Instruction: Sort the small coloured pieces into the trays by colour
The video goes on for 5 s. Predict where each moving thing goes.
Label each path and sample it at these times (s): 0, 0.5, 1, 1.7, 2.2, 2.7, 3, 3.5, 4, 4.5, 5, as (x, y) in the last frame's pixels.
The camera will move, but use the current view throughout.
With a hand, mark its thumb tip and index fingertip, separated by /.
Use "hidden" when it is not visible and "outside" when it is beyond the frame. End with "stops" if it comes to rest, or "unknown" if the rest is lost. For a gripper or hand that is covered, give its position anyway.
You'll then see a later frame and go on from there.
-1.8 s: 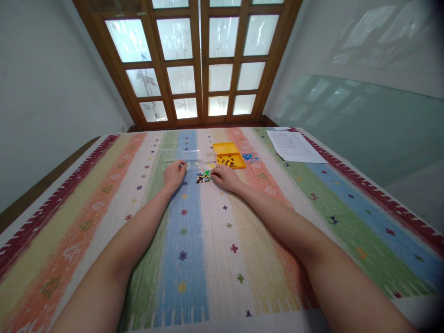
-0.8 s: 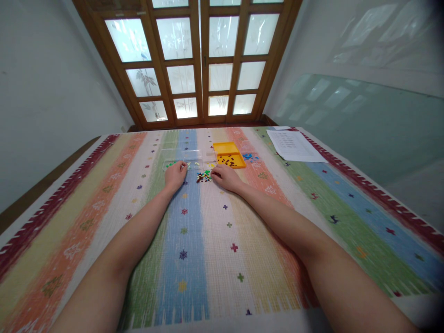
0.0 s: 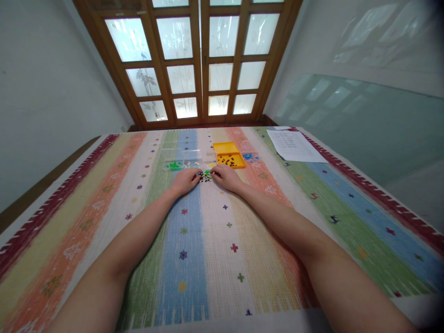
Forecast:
left hand: (200, 176)/(203, 174) (201, 177)/(205, 173) (187, 166)/(192, 167) (188, 166)/(193, 167) (188, 167)/(193, 167) (190, 166)/(193, 168) (190, 166)/(195, 167) (187, 166)/(195, 165) (188, 167)/(196, 167) (186, 165)/(196, 163) (200, 176)/(205, 176)

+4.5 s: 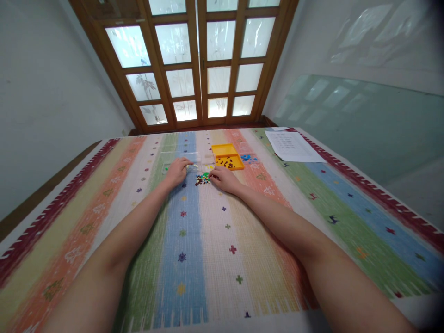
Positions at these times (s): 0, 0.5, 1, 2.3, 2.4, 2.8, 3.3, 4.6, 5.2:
small green piece: hidden hidden (199, 176) (177, 170) hidden hidden hidden hidden hidden
left hand: (184, 167)/(194, 165) (198, 179)/(203, 179) (198, 180)/(201, 179) (181, 168)/(184, 167) (187, 172)/(190, 171) (199, 182)/(204, 180) (202, 183)/(204, 182) (184, 167)/(186, 167) (192, 173)/(193, 173)

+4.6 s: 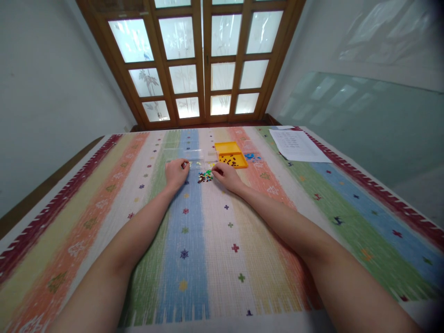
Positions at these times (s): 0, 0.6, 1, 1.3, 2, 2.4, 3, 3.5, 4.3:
small white piece: (188, 164) (194, 169) (195, 170) (193, 166) hidden hidden hidden hidden hidden
left hand: (187, 164)/(189, 164) (195, 171)/(196, 170) (195, 173)/(196, 174) (193, 168)/(195, 167) (199, 173)/(201, 173) (199, 176)/(205, 175) (202, 180)/(209, 178) (203, 180)/(205, 180) (203, 180)/(206, 181)
right hand: (213, 172)/(213, 174) (213, 174)/(210, 173) (211, 177)/(206, 175) (209, 179)/(203, 176) (212, 173)/(205, 173) (213, 171)/(208, 173) stops

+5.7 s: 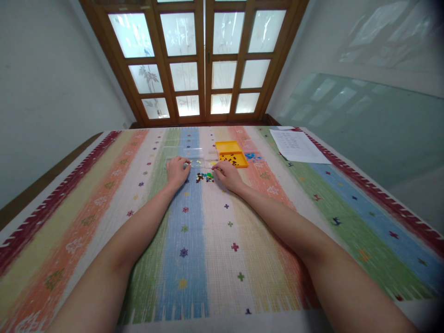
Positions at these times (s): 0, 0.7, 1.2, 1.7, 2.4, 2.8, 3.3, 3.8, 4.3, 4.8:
small dark piece: hidden hidden hidden hidden hidden hidden hidden (212, 178) (230, 160) hidden
left hand: (189, 165)/(190, 164) (187, 166)/(189, 166) (189, 166)/(191, 164) (196, 177)/(198, 177) (188, 164)/(188, 164) (188, 164)/(188, 164) (188, 165)/(188, 165) (198, 175)/(200, 175) stops
right hand: (216, 170)/(212, 171) (217, 169)/(214, 170) (216, 170)/(213, 171) (216, 170)/(213, 171) (215, 171)/(213, 172) (214, 172)/(212, 174) (217, 179)/(213, 180) (214, 179)/(213, 179) (231, 160)/(230, 161) (235, 156)/(234, 158)

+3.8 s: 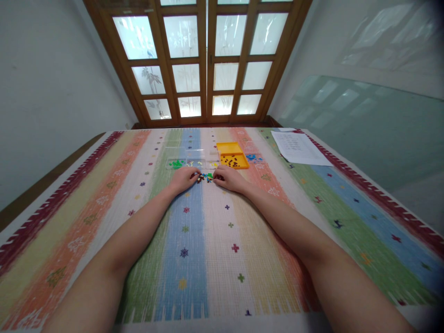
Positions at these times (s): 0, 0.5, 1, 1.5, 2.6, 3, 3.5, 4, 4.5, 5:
small dark piece: (213, 179) (231, 161) hidden hidden hidden hidden hidden hidden hidden hidden
small yellow piece: hidden hidden hidden hidden hidden hidden (213, 174) (220, 165) (219, 163) hidden
left hand: (199, 175)/(201, 176) (198, 177)/(203, 178) (200, 178)/(203, 177) (201, 174)/(202, 174) (188, 164)/(189, 164) (192, 166)/(192, 166) (200, 172)/(201, 171) (202, 174)/(203, 174) stops
right hand: (215, 180)/(214, 180) (232, 161)/(231, 162) (236, 158)/(235, 159) (231, 161)/(230, 162) (216, 178)/(214, 178) (219, 179)/(214, 179) (216, 177)/(214, 177) (221, 167)/(219, 168) (221, 163)/(219, 165) (211, 179)/(208, 179)

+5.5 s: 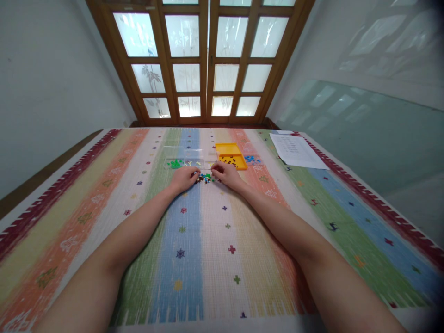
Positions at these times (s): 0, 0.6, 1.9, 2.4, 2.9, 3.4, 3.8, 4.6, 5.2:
small yellow piece: hidden hidden hidden hidden (208, 177) (214, 168) (213, 166) hidden hidden
right hand: (213, 171)/(212, 171) (217, 163)/(219, 163) (213, 179)/(210, 181) (214, 179)/(210, 181) (212, 180)/(209, 180) (215, 171)/(215, 170) (217, 165)/(216, 161) (214, 176)/(211, 177) (212, 176)/(212, 178)

